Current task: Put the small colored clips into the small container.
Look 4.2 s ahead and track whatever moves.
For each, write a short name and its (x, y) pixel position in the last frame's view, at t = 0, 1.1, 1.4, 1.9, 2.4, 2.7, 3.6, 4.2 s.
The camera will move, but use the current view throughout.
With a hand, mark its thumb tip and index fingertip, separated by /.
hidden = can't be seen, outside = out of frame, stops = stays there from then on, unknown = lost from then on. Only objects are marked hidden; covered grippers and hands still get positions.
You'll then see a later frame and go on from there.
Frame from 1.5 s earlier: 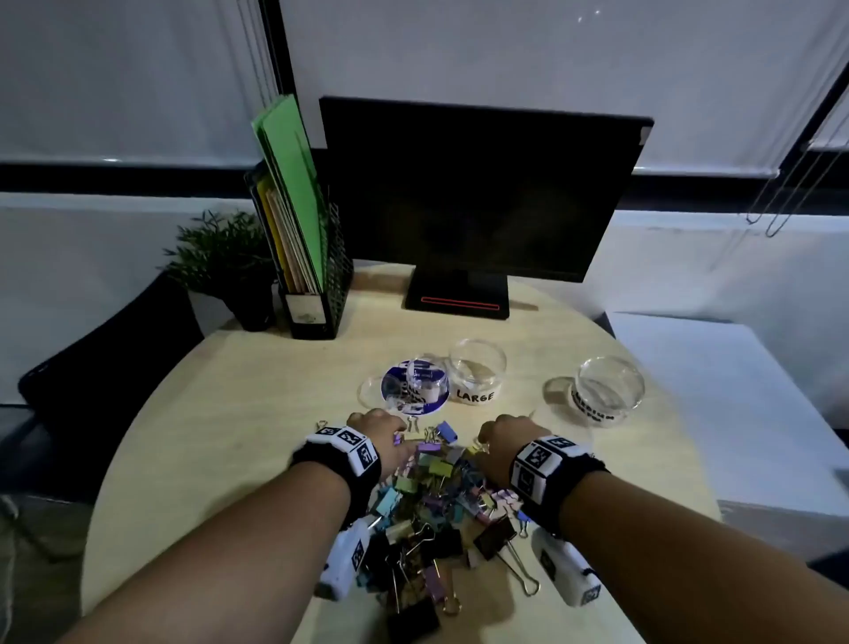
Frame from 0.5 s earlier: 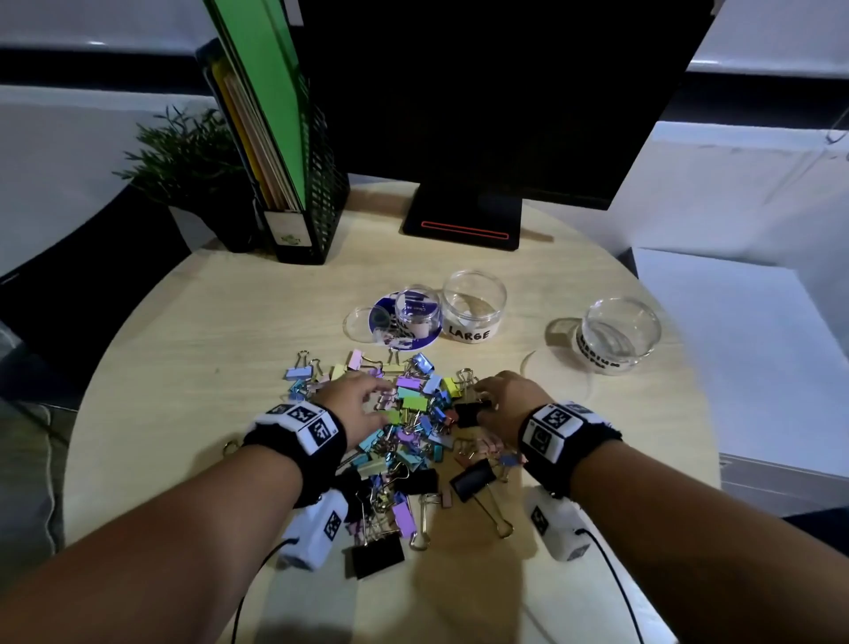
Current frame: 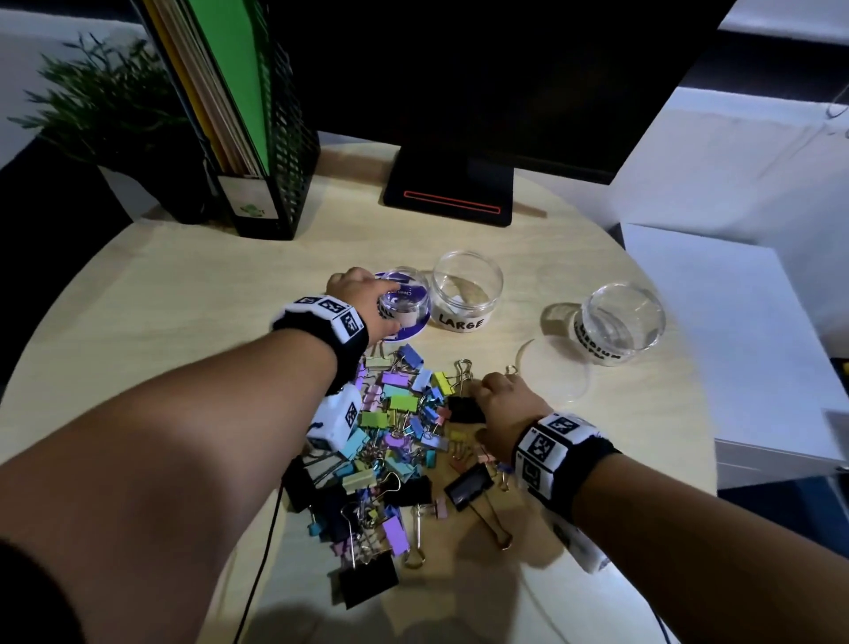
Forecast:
small clear plastic container: (402, 299) (476, 517) (471, 561) stops
small pink binder clip: hidden hidden hidden (512, 499) (457, 582) stops
small lilac binder clip: hidden hidden hidden hidden (445, 517) (454, 528) (487, 570) hidden
left hand: (401, 322)/(396, 283) (459, 548)/(461, 529) (459, 599)/(453, 567) (396, 574)/(398, 528) (430, 544)/(438, 504) (425, 528)/(442, 503) (482, 567)/(490, 549) (455, 547)/(458, 523)
right hand: (481, 424)/(467, 381) (511, 459)/(507, 441) (524, 474)/(512, 455) (487, 530)/(480, 513) (535, 464)/(523, 452) (507, 475)/(515, 471) (530, 489)/(522, 487) (486, 533)/(482, 529)

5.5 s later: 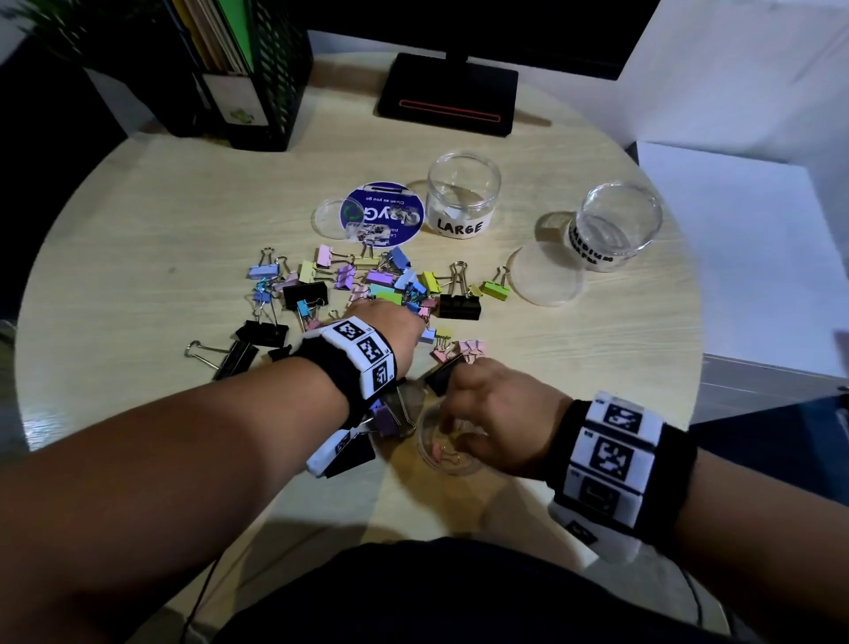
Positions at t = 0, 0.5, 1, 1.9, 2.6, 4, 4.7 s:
left hand: (402, 342)/(411, 343) (398, 350)/(411, 343) (445, 389)/(451, 375) (424, 351)/(425, 346) (413, 316)/(424, 309) (405, 321)/(412, 317) (401, 325)/(410, 317)
right hand: (463, 450)/(448, 437) (466, 345)/(458, 345) (449, 341)/(435, 333) (465, 340)/(458, 337) (446, 401)/(446, 397) (445, 399)/(432, 384) (432, 321)/(427, 313)

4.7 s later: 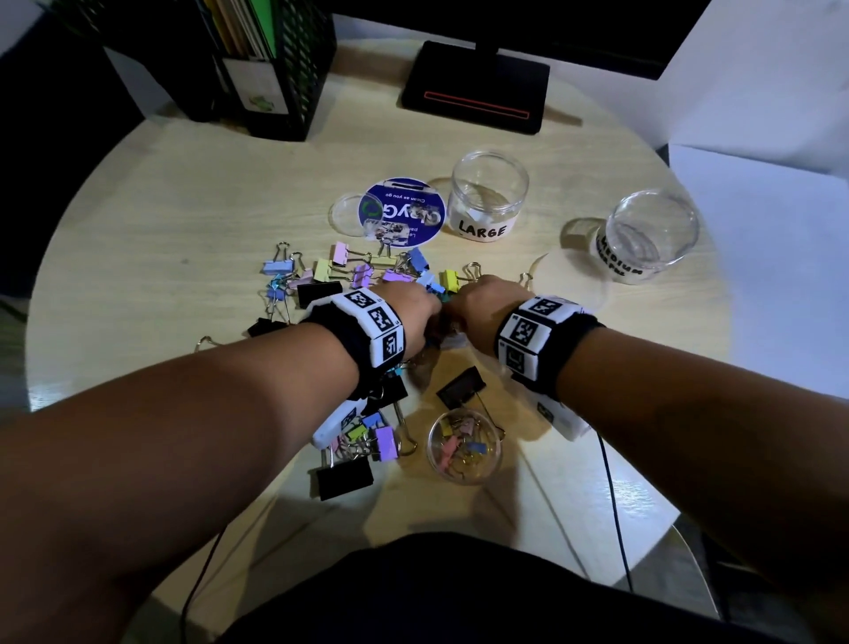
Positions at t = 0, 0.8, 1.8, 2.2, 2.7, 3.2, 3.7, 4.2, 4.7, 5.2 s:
small clear plastic container: (464, 446) (464, 446) (464, 446) (421, 432) (441, 411) (483, 391) stops
left hand: (418, 331)/(426, 322) (431, 349)/(441, 350) (457, 446)/(459, 424) (350, 417)/(357, 405) (321, 422)/(335, 394) (324, 432)/(334, 422) (313, 442)/(335, 420) (356, 450)/(365, 422) (365, 449)/(371, 420) (372, 444)/(370, 435)
right hand: (450, 328)/(444, 319) (488, 338)/(489, 329) (472, 421)/(468, 407) (428, 433)/(422, 416) (434, 400)/(441, 391) (374, 468)/(360, 454) (365, 434)/(355, 419) (395, 455)/(389, 416) (391, 456)/(392, 418) (469, 376)/(478, 374)

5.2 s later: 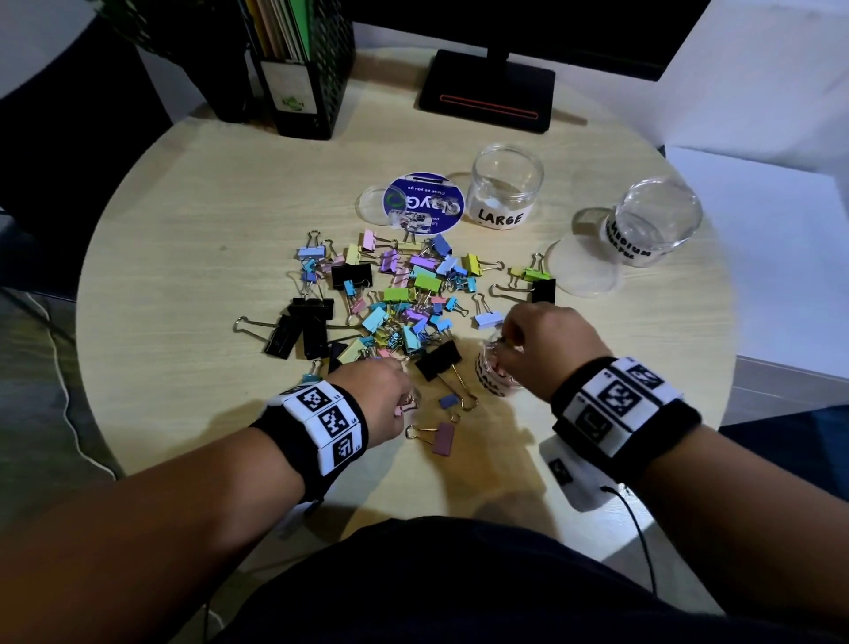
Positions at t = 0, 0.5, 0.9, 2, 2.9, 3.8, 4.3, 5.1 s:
left hand: (407, 410)/(404, 403) (410, 418)/(414, 394) (443, 367)/(442, 357) (460, 310)/(468, 302) (457, 326)/(471, 318) (461, 318)/(456, 307) (458, 319)/(462, 312) (464, 320)/(454, 307)
right hand: (500, 341)/(508, 340) (463, 387)/(459, 391) (465, 412)/(456, 401) (547, 313)/(547, 297) (554, 328)/(543, 328) (483, 317)/(482, 308) (483, 317)/(477, 309) (479, 324)/(453, 306)

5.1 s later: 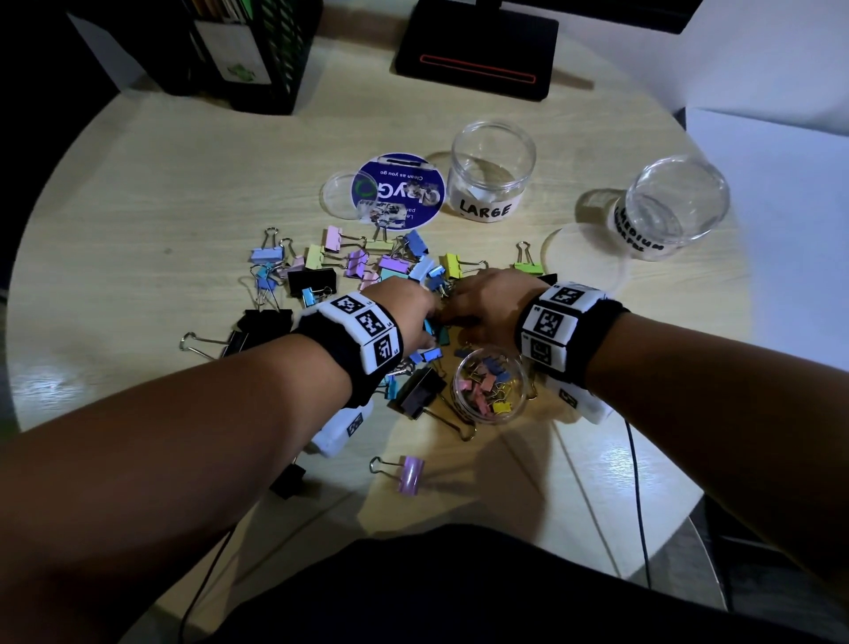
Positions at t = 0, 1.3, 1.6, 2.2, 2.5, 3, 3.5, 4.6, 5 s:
left hand: (439, 334)/(429, 316) (455, 399)/(457, 368) (425, 327)/(419, 324) (426, 331)/(427, 323) (459, 374)/(462, 367) (419, 346)/(420, 330) (427, 355)/(430, 340) (415, 349)/(421, 347) (478, 386)/(474, 373)
right hand: (456, 338)/(428, 315) (455, 345)/(455, 320) (453, 342)/(454, 320) (456, 348)/(448, 336) (474, 335)/(474, 330) (458, 323)/(432, 318) (462, 350)/(464, 342) (484, 311)/(479, 308) (466, 308)/(451, 298)

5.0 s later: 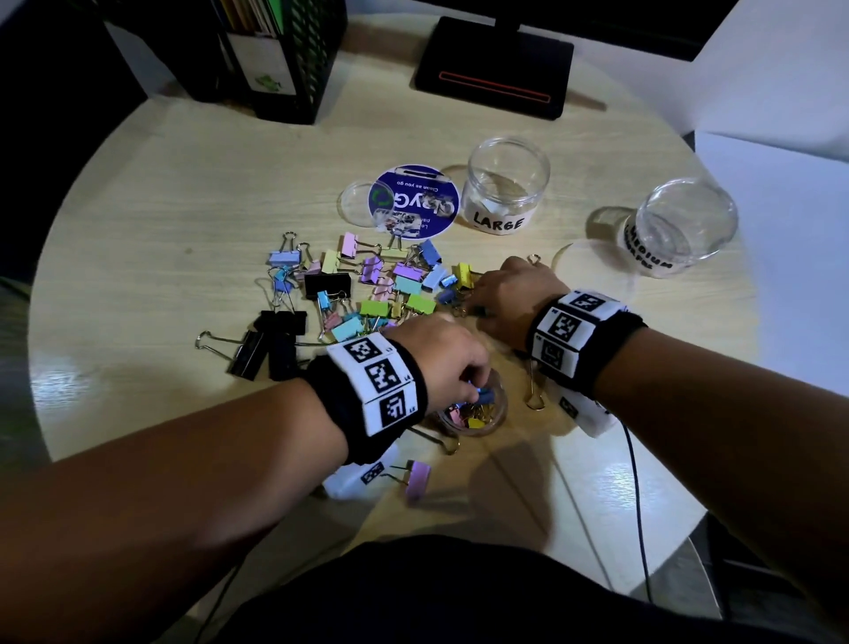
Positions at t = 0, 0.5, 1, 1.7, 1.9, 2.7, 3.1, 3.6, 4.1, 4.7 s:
left hand: (488, 394)/(484, 381) (440, 300)/(452, 285) (437, 310)/(446, 310) (469, 368)/(466, 355) (424, 317)/(425, 306) (451, 325)/(458, 312) (460, 320)/(447, 310) (487, 404)/(476, 379) (395, 323)/(398, 314) (434, 340)/(425, 325)
right hand: (477, 318)/(462, 307) (487, 336)/(480, 322) (483, 369)/(479, 356) (458, 334)/(437, 313) (465, 333)/(438, 311) (485, 335)/(468, 319) (489, 335)/(475, 321) (485, 343)/(476, 339) (496, 344)/(491, 344) (508, 327)/(495, 318)

